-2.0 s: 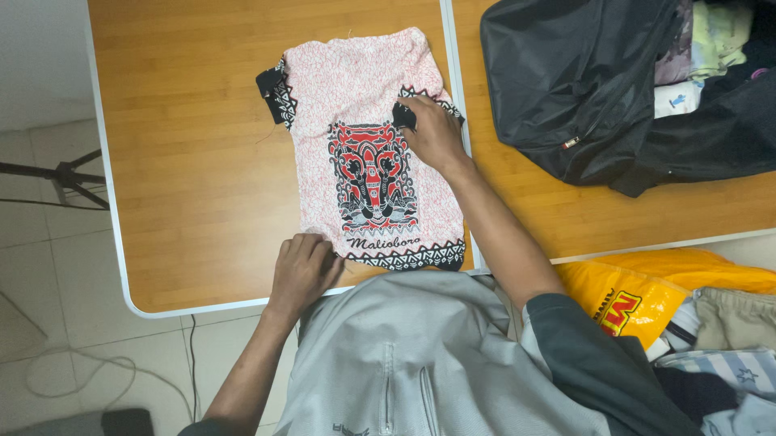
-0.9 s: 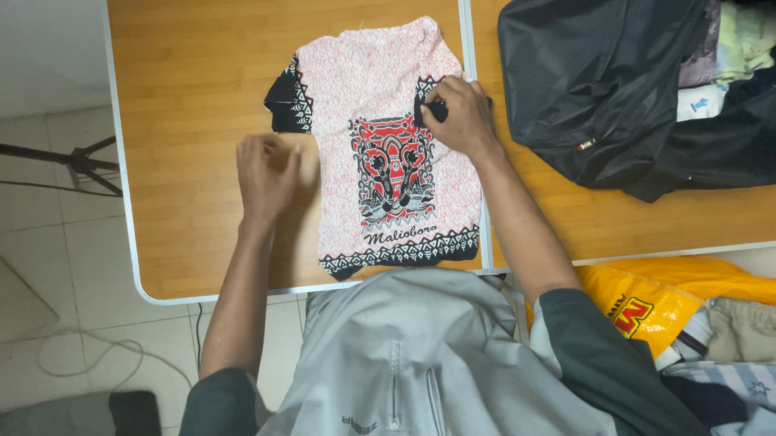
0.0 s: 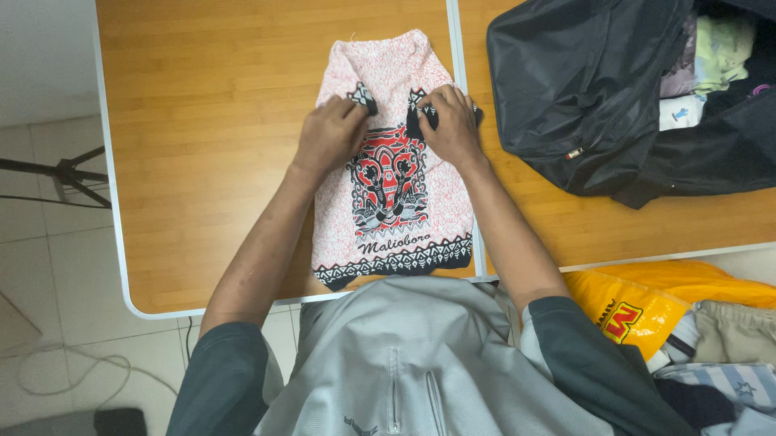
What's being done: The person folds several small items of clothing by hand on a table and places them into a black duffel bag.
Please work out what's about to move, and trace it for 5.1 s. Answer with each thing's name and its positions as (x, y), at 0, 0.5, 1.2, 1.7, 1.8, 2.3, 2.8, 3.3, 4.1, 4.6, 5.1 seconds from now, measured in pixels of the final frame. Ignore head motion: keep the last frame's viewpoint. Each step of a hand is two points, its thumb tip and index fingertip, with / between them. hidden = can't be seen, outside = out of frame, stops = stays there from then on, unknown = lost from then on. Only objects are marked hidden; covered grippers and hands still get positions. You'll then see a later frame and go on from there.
pink patterned shirt with black trim: (389, 160) (386, 158) (386, 162) (383, 160) (382, 160) (352, 175) (346, 173) (346, 171) (359, 166) (375, 143) (360, 140)
left hand: (364, 119)/(360, 114) (359, 149)/(352, 136) (466, 269)/(455, 241) (435, 251)/(432, 244) (412, 250)/(411, 248) (322, 271)/(326, 273) (361, 289)/(354, 243) (357, 305)/(352, 253) (337, 90)/(333, 84) (349, 57)/(359, 51) (228, 137)/(230, 123)
right hand: (420, 114)/(422, 107) (430, 110)/(432, 102) (457, 102)/(465, 96) (439, 74)/(443, 70) (413, 68)/(417, 58) (310, 124)/(310, 108) (323, 119)/(331, 77) (328, 114)/(332, 72) (397, 92)/(396, 69) (402, 73)/(397, 60) (470, 136)/(456, 111)

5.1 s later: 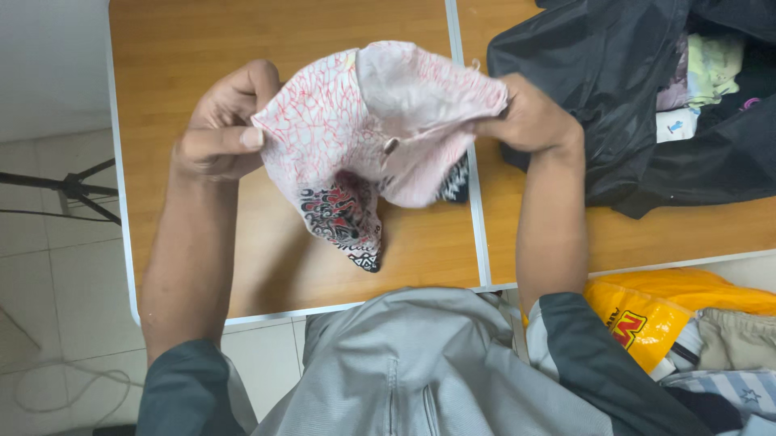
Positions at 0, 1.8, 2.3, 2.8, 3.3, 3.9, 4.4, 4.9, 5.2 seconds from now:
pink patterned shirt with black trim: (364, 139) (376, 38) (388, 126) (387, 125) (393, 123) (385, 109) stops
left hand: (244, 128)/(245, 117) (208, 57)/(203, 23) (275, 208)/(283, 201) (246, 189)/(239, 176) (258, 169)/(246, 177) (362, 137)/(348, 141) (359, 100)/(348, 110) (363, 87)/(353, 96) (399, 129)/(382, 126)
right hand: (468, 141)/(455, 118) (590, 52)/(596, 51) (501, 217)/(492, 203) (508, 220)/(507, 209) (482, 177)/(472, 180) (389, 133)/(383, 116) (411, 90)/(415, 88) (411, 93)/(421, 89) (429, 86)/(434, 79)

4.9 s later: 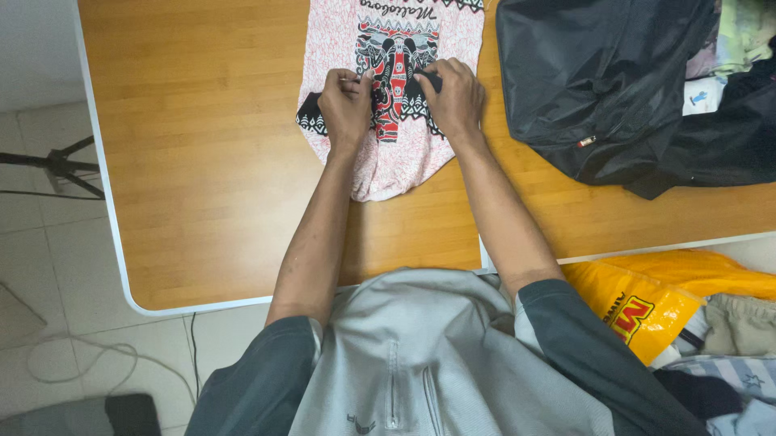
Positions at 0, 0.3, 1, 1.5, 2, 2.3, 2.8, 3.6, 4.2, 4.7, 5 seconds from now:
pink patterned shirt with black trim: (392, 94) (395, 100) (397, 106) (395, 104) (394, 113) (383, 112) (380, 115) (381, 121) (394, 114) (398, 122) (398, 124)
left hand: (366, 77)/(355, 88) (407, 124)/(389, 121) (431, 190)/(435, 182) (441, 192)/(438, 189) (430, 206)/(428, 207) (427, 203)/(426, 209) (412, 198)/(410, 200) (346, 185)/(331, 191) (376, 192)/(377, 181) (386, 205)/(389, 188) (369, 254)/(378, 196)
right hand: (417, 82)/(428, 77) (437, 74)/(442, 66) (464, 58)/(481, 52) (466, 63)/(486, 52) (465, 42)/(467, 31) (407, 49)/(412, 28) (405, 91)/(404, 71) (346, 46)/(320, 47) (390, 21)/(388, 23) (422, 43)/(398, 30) (447, 181)/(413, 152)

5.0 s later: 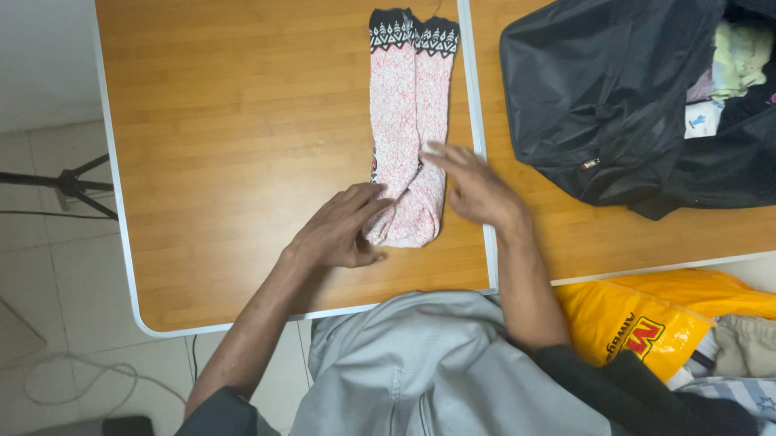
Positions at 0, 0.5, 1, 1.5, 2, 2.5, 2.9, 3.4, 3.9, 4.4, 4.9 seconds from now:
pink patterned shirt with black trim: (411, 128) (407, 131) (404, 130) (414, 230) (360, 55) (374, 185) (382, 173) (374, 160) stops
left hand: (379, 256)/(390, 199) (359, 236)/(392, 210) (383, 225)/(388, 211) (383, 169)/(397, 161) outside (361, 235)/(369, 227) (350, 180)/(361, 176) (335, 162)/(323, 142) (355, 169)/(328, 137) (382, 204)/(354, 148) (379, 204)/(356, 152)
right hand: (457, 186)/(425, 156) (443, 226)/(406, 186) (435, 206)/(413, 195) (461, 196)/(440, 174) outside (415, 228)/(403, 198) (411, 186)/(401, 162) (403, 127)/(405, 104) (398, 141)/(405, 101) (388, 166)/(409, 121) (384, 173)/(403, 128)

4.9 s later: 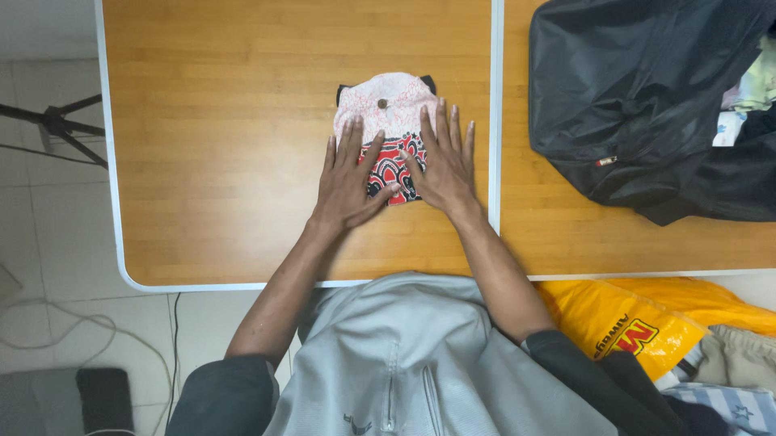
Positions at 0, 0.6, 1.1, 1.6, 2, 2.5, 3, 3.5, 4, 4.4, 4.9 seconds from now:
pink patterned shirt with black trim: (389, 137) (392, 142) (375, 146) (347, 163) (364, 151) stops
black duffel bag: (674, 109) (674, 109) (674, 109) (674, 109) (674, 109) (674, 109) (695, 105) (637, 117) (556, 141) (526, 142) (511, 140)
left hand: (398, 185)/(378, 130) (367, 154)/(333, 135) (354, 153)/(322, 118) (323, 176)/(288, 140) (455, 153)/(442, 120) (722, 79)/(663, 77) (685, 95)/(647, 101) (586, 92)/(550, 105) (468, 141)/(443, 153) (424, 161)/(394, 165) (263, 175)/(236, 175)
right hand: (404, 154)/(427, 109) (427, 151)/(446, 131) (402, 164)/(414, 159) (385, 181)/(396, 162) (525, 158)/(536, 140) (741, 134)/(772, 121) (708, 144)/(726, 129) (604, 145)/(622, 125) (503, 195)/(508, 173) (460, 217)/(486, 155) (359, 264)/(335, 233)

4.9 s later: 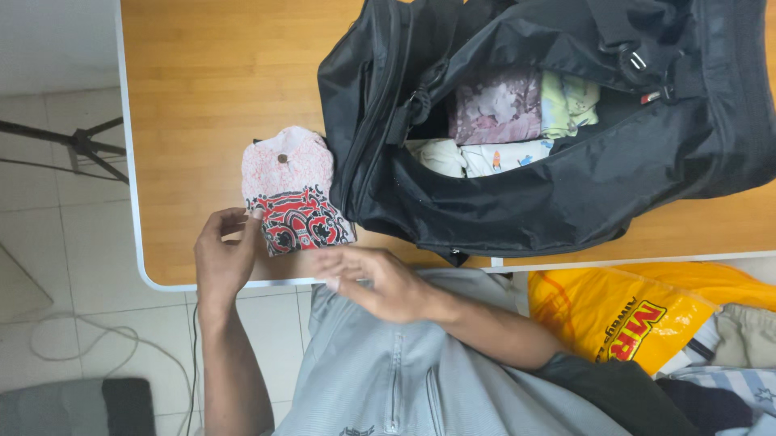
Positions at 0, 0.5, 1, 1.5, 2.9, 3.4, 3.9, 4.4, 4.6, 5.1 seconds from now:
pink patterned shirt with black trim: (292, 193) (267, 193) (265, 208) (216, 213) (505, 82) (468, 102) (461, 85) hidden hidden hidden
black duffel bag: (533, 131) (533, 131) (533, 131) (533, 131) (576, 112) (578, 109) (588, 114) (593, 107) (604, 94) (652, 65)
left hand: (259, 212)/(242, 212) (268, 224)/(244, 222) (257, 224)/(255, 217) (214, 241)/(200, 218) (477, 83)/(466, 72) (463, 138)/(448, 118) (468, 131)/(451, 119) (475, 139)/(456, 136) (505, 152)/(494, 138) (489, 103)/(475, 64)
right hand: (334, 287)/(316, 259) (320, 242)/(329, 209) (306, 213)/(296, 217) (285, 217)/(262, 204) (496, 73)/(484, 38) (481, 87)/(473, 67) (482, 89)/(484, 90) (450, 116)/(449, 114) (439, 104)/(437, 105) (429, 106)/(426, 76)

